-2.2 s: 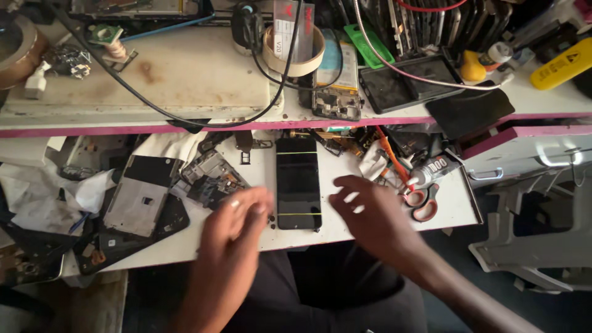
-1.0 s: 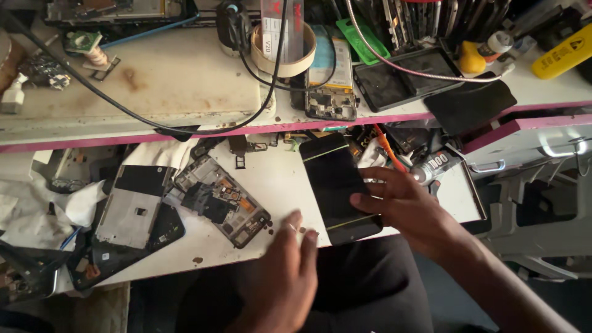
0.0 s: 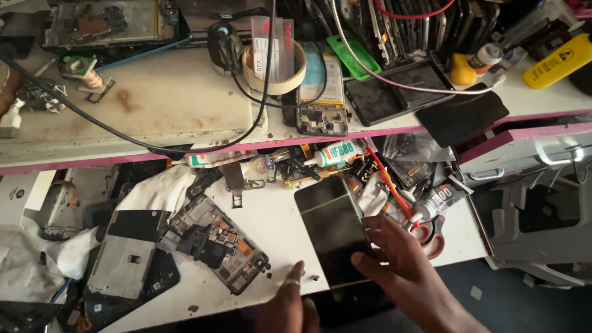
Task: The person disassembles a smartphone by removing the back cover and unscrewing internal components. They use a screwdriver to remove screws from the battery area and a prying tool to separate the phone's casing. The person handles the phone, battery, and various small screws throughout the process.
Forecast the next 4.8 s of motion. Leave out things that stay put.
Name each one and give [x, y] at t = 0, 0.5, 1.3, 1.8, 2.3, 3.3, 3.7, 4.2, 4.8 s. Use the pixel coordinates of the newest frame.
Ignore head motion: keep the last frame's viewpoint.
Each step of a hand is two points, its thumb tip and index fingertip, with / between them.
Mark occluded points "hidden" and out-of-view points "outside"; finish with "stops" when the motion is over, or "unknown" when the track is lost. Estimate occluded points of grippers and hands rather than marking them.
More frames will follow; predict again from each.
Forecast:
smartphone with yellow-edged battery: [340, 242] [287, 251] [325, 275] [340, 258] [306, 271] [264, 257] [262, 253] stops
dark blue phone back cover: hidden [288, 248] [325, 275] hidden hidden [263, 257] [262, 253] stops
green rubber band: [326, 203] [275, 214] [319, 250] [352, 248] hidden hidden hidden hidden [291, 202]
yellow rubber band: [352, 283] hidden hidden hidden hidden [255, 307] [255, 303] [253, 298] [262, 295]
left hand: [320, 289]/[297, 258] [263, 223]/[306, 223] [295, 246]/[334, 257] [333, 263]/[342, 278] [306, 271]/[310, 286] [229, 198]/[295, 216] [227, 197]/[291, 215] [222, 198]/[283, 213] [220, 203]/[280, 212]
right hand: [355, 259]/[358, 225] [313, 295]/[302, 279] [338, 265]/[341, 252] [372, 244]/[374, 244] [453, 185]/[435, 190] [361, 208]/[356, 215] [374, 193]/[371, 210] [332, 215]/[337, 211] [342, 229]/[340, 219]

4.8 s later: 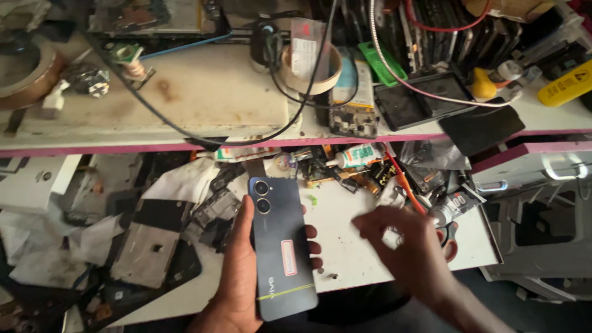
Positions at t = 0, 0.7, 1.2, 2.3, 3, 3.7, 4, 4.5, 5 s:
smartphone with yellow-edged battery: [282, 248] [291, 261] [268, 239] [289, 260] [282, 262] [283, 267] [285, 267] [297, 269] [298, 272]
dark blue phone back cover: [282, 248] [291, 261] [268, 239] [289, 260] [282, 262] [282, 268] [285, 268] [298, 268] [312, 247]
yellow rubber band: [287, 291] [294, 313] hidden [325, 216] stops
left hand: [245, 196]/[301, 210] [254, 208]/[304, 230] [231, 191]/[286, 213] [255, 204]/[311, 220] [238, 210]/[298, 230] [239, 210]/[297, 234] [240, 210]/[299, 233] [254, 210]/[312, 229] [264, 208]/[317, 222]
right hand: [358, 232]/[357, 223] [309, 331]/[323, 317] [327, 317]/[336, 310] [337, 250]/[336, 212] outside/[310, 290] [315, 332]/[320, 314] outside/[323, 317] [337, 321]/[351, 296] [369, 287]/[382, 274]

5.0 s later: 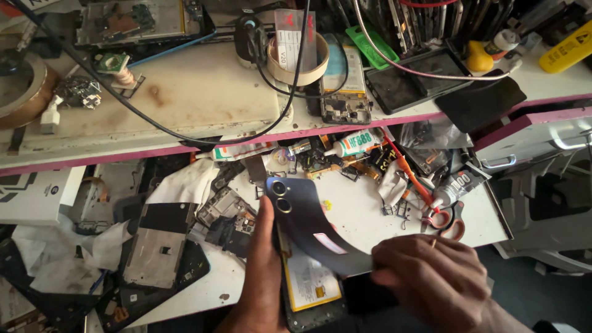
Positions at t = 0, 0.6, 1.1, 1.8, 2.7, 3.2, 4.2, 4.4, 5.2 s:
smartphone with yellow-edged battery: [303, 259] [296, 251] [329, 275] [332, 260] [277, 232] [277, 231] [296, 228] [300, 230] [304, 229]
dark blue phone back cover: [313, 233] [317, 235] [356, 265] [422, 226] [358, 204] [364, 201] [367, 211] stops
black and silver glue tube: [460, 184] [460, 184] [460, 184] [460, 184] [460, 184] [460, 184] [460, 184] [462, 189] [446, 167]
left hand: [265, 200]/[319, 209] [264, 196]/[320, 194] [305, 223]/[348, 222] [285, 208]/[360, 218] [227, 185]/[293, 187] [228, 185]/[293, 186] [256, 180]/[313, 189] [262, 178]/[320, 190] [271, 177]/[325, 192]
right hand: [371, 267]/[383, 254] [399, 242]/[374, 235] [376, 231]/[369, 228] [420, 189]/[406, 191] [366, 240]/[359, 226] [352, 240]/[340, 219] [426, 233]/[418, 221] [432, 234]/[423, 226] [512, 178]/[507, 166]

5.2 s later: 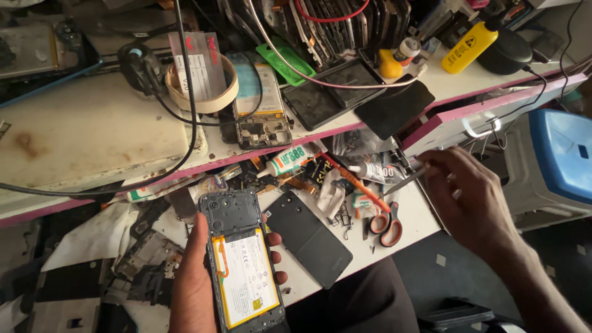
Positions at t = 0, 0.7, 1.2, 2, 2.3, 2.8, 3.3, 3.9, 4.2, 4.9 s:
smartphone with yellow-edged battery: [241, 265] [237, 266] [234, 279] [221, 259] [234, 248] [319, 283] [301, 323] [273, 310] stops
slim silver screwdriver: [407, 180] [371, 212] hidden hidden [326, 269] [422, 273] [386, 269] [355, 257] [354, 250] [357, 251]
left hand: [192, 217]/[259, 216] [182, 223]/[254, 219] [156, 234]/[249, 221] [127, 228]/[231, 195] [109, 237]/[223, 188] [200, 235]/[287, 257] [254, 266]/[337, 294] [219, 256]/[301, 258] [223, 256]/[305, 259] [223, 255]/[306, 259]
right hand: [429, 170]/[424, 159] [371, 210]/[365, 194] [356, 214]/[356, 200] [315, 280]/[306, 270] [312, 277]/[313, 281] [363, 233]/[368, 246] [353, 209]/[350, 227] [357, 254]/[381, 245] [355, 256]/[388, 246] [354, 260]/[363, 256]

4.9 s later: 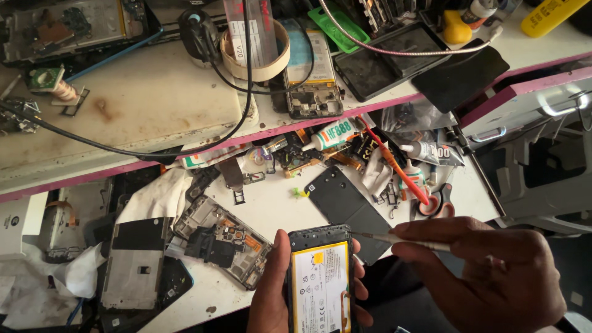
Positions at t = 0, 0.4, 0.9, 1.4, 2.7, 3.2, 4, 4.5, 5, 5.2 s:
smartphone with yellow-edged battery: [321, 294] [321, 295] [325, 286] [330, 274] [325, 266] [323, 264] [327, 260] [331, 274] stops
slim silver screwdriver: [412, 242] [411, 243] [401, 225] [384, 193] [382, 189] [401, 180] [395, 186] [397, 201] [389, 208] [387, 208]
left hand: [271, 232]/[353, 245] [272, 233]/[353, 245] [277, 226]/[349, 237] [287, 211]/[344, 228] [291, 198]/[345, 223] [286, 196]/[340, 218] [288, 194]/[344, 208] [301, 205]/[351, 213] [301, 205]/[357, 211] [302, 205]/[357, 212]
right hand: [407, 251]/[419, 249] [406, 248]/[437, 237] [395, 216]/[416, 210] [378, 197]/[393, 185] [378, 196]/[386, 175] [389, 186]/[401, 164] [383, 191]/[395, 171] [383, 202]/[405, 187] [378, 212]/[397, 195] [377, 212]/[397, 195]

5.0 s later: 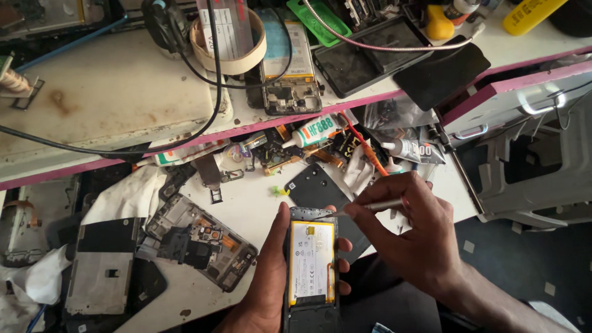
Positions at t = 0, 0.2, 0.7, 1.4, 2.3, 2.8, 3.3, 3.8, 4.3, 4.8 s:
smartphone with yellow-edged battery: [312, 276] [311, 276] [314, 277] [313, 274] [311, 269] [311, 268] [309, 267] [310, 268] [305, 266] [304, 264]
slim silver screwdriver: [365, 208] [363, 207] [361, 207] [356, 205] [358, 194] [356, 194] [355, 195] [355, 195] [364, 192] [370, 194]
left hand: [276, 205]/[334, 210] [277, 205]/[334, 210] [280, 207]/[331, 214] [281, 208]/[330, 216] [274, 201]/[327, 212] [276, 200]/[328, 211] [274, 200]/[327, 209] [274, 200]/[327, 212] [269, 198]/[324, 211] [258, 196]/[323, 205]
right hand: [355, 212]/[373, 194] [354, 211]/[374, 194] [352, 205]/[368, 200] [348, 210]/[358, 199] [352, 203]/[364, 184] [352, 202]/[358, 180] [357, 205]/[352, 171] [360, 209]/[353, 173] [362, 199]/[370, 170] [358, 203]/[363, 179]

